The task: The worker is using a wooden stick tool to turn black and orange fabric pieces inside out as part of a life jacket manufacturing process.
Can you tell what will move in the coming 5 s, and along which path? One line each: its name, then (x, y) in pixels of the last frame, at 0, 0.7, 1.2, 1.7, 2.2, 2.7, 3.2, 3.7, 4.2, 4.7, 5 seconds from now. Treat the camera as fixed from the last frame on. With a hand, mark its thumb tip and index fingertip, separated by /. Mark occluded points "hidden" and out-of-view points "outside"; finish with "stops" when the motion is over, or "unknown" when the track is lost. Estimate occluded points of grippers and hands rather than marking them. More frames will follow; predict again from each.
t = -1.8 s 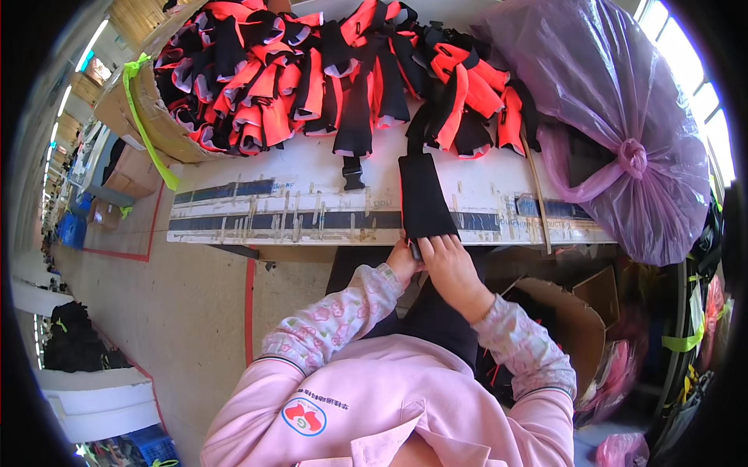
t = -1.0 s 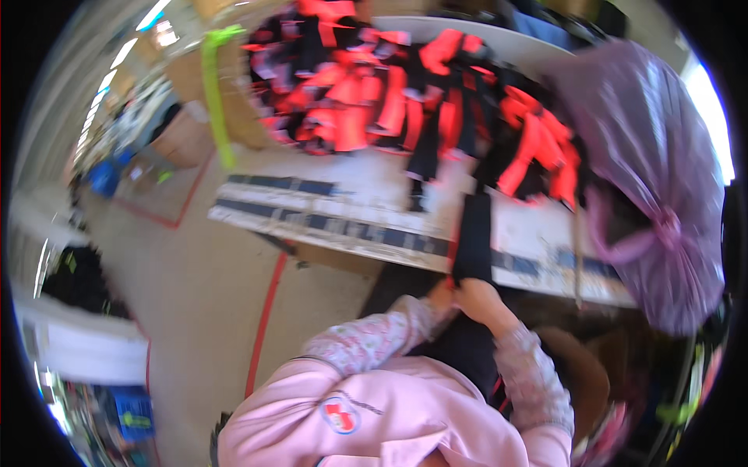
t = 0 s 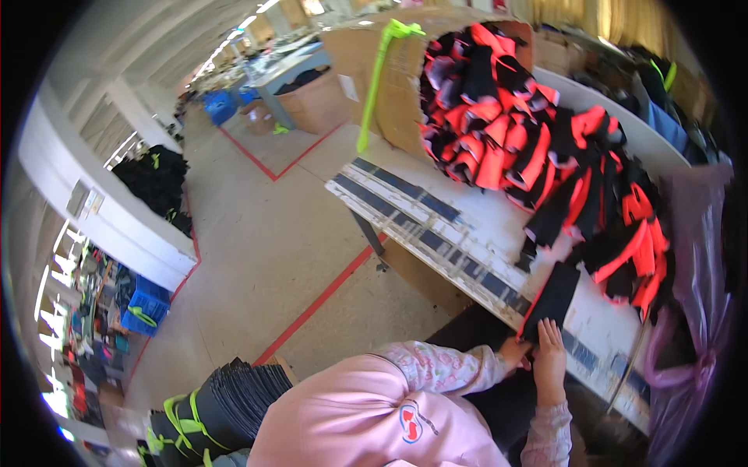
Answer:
black and orange fabric pouch with strap: (550, 304) (554, 303) (545, 309) (548, 316) (554, 329) (547, 352) (561, 369) (592, 369) (599, 376) outside (580, 441)
left hand: (532, 342)/(535, 348) (525, 330)/(524, 340) (518, 351)/(512, 357) (522, 354)/(519, 360) (521, 363)/(525, 363) (556, 319)/(558, 318) (569, 354)/(577, 338) (561, 345)/(575, 328) (560, 377)/(583, 330) (577, 282)/(575, 265) (591, 265)/(588, 253)
right hand: (543, 348)/(546, 323) (525, 353)/(535, 334) (517, 306)/(548, 285) (559, 288)/(576, 274) (544, 368)/(533, 370) (533, 392)/(534, 394) (543, 402)/(546, 397) (582, 426)/(588, 416) (589, 437)/(594, 430) unknown

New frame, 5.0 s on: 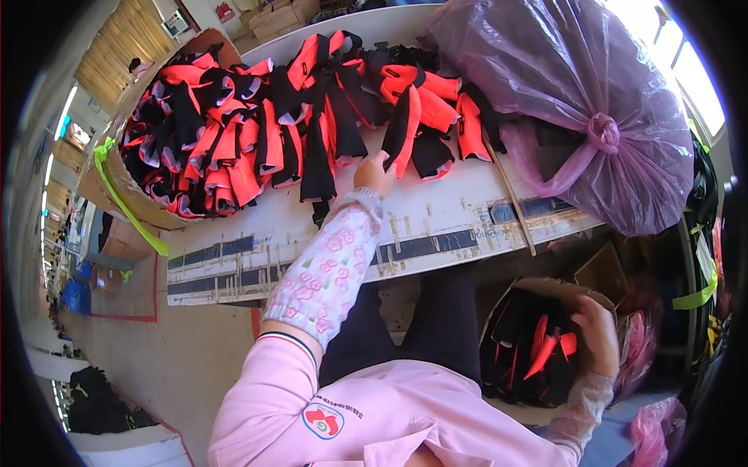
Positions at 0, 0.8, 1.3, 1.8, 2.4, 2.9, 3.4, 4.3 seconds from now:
black and orange fabric pouch with strap: (402, 128) (375, 243) (381, 240) (384, 242) (386, 243) (391, 244) stops
wooden stick: (512, 198) (512, 198) (512, 198) (512, 198) (512, 198) (512, 198) (512, 198) (458, 331)
left hand: (397, 169)/(386, 163) (370, 306)/(372, 287) (384, 283)/(379, 270) (390, 275)/(402, 275) (397, 279)/(402, 274) (398, 283)/(409, 279) (399, 280)/(408, 273) (409, 275)/(420, 275)
right hand: (579, 321)/(584, 297) (389, 241)/(382, 220) (409, 285)/(402, 248) (419, 284)/(406, 250) (358, 253)/(370, 209) (376, 246)/(389, 207) (393, 235)/(399, 208) (499, 372)/(494, 374)

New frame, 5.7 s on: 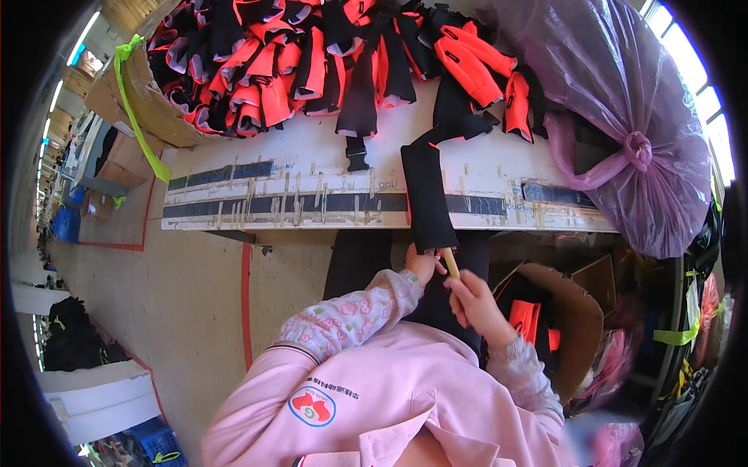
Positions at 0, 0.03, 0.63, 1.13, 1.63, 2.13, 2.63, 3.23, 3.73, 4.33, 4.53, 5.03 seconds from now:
black and orange fabric pouch with strap: (428, 196) (427, 195) (438, 199) (401, 146) (434, 198) (430, 197) (439, 176) (441, 177) (450, 182) (439, 190) stops
wooden stick: (451, 264) (451, 267) (449, 255) (453, 252) (528, 159) stops
dark gray foam insert: hidden hidden hidden hidden hidden (598, 142) (497, 269) (488, 257) (469, 235) hidden hidden hidden
left hand: (438, 238)/(445, 244) (436, 237)/(443, 244) (441, 242)/(449, 242) (410, 193)/(420, 192) (433, 243)/(440, 248) (432, 242)/(440, 248) (445, 212)/(460, 216) (458, 218)/(467, 213) (449, 222)/(461, 220) (444, 243)/(442, 228) (443, 237)/(447, 232) (429, 232)/(434, 223)
right hand: (458, 279)/(451, 291) (460, 288)/(453, 298) (443, 261)/(438, 265) (475, 303)/(476, 299) (564, 186)/(571, 177) (592, 161)/(595, 152) (552, 299)/(544, 280) (509, 297)/(498, 281) (471, 263)/(465, 237) (439, 246)/(439, 249) (437, 253)/(441, 256) (423, 245)/(425, 248)

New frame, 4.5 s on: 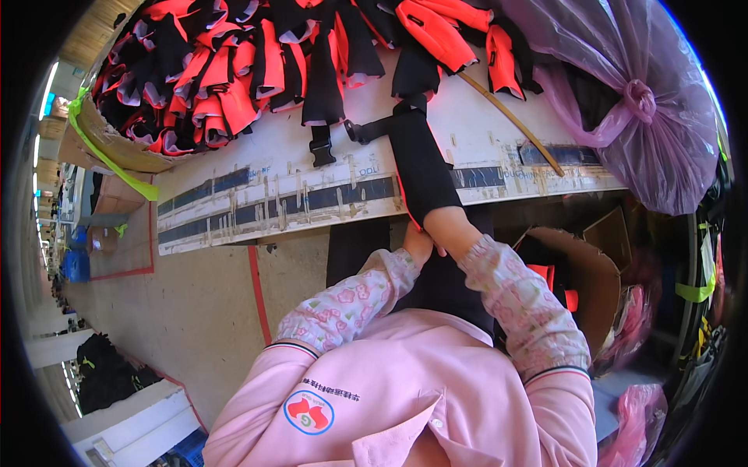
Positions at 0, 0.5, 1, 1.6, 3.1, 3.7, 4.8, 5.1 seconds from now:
black and orange fabric pouch with strap: (422, 169) (422, 168) (419, 165) (416, 172) (463, 172) (458, 209) (647, 332) (562, 305)
left hand: (439, 220)/(443, 213) (424, 217)/(427, 205) (421, 216)/(429, 213) (411, 224)/(424, 222) (417, 203)/(440, 207) (442, 185)/(451, 176) (414, 145)/(410, 138) (390, 100)/(379, 100)
right hand: (434, 237)/(439, 240) (418, 232)/(421, 235) (447, 223)/(438, 195) (431, 232)/(418, 207) (494, 219)/(490, 202) (480, 259)/(477, 243) (673, 333)/(677, 318) (625, 307)/(629, 296)

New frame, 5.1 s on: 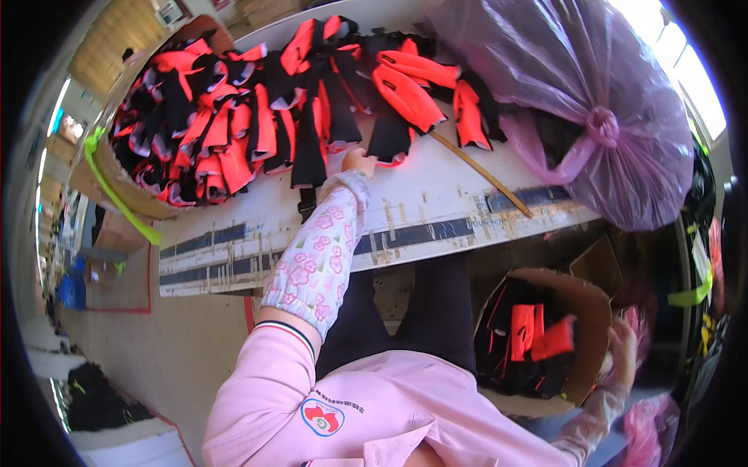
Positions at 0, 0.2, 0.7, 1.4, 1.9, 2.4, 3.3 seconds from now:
black and orange fabric pouch with strap: (390, 134) (407, 156) (389, 221) (386, 227) (388, 227) (385, 228) (397, 225)
left hand: (377, 158)/(367, 158) (393, 179)/(386, 181) (365, 268)/(369, 267) (388, 265)/(397, 266) (389, 261)/(406, 265) (399, 266)/(407, 263) (399, 257)/(412, 258)
right hand: (611, 331)/(615, 320) (544, 298)/(547, 280) (395, 265)/(394, 240) (414, 267)/(407, 241) (413, 262)/(407, 243) (372, 230)/(387, 194) (461, 196)/(465, 175)

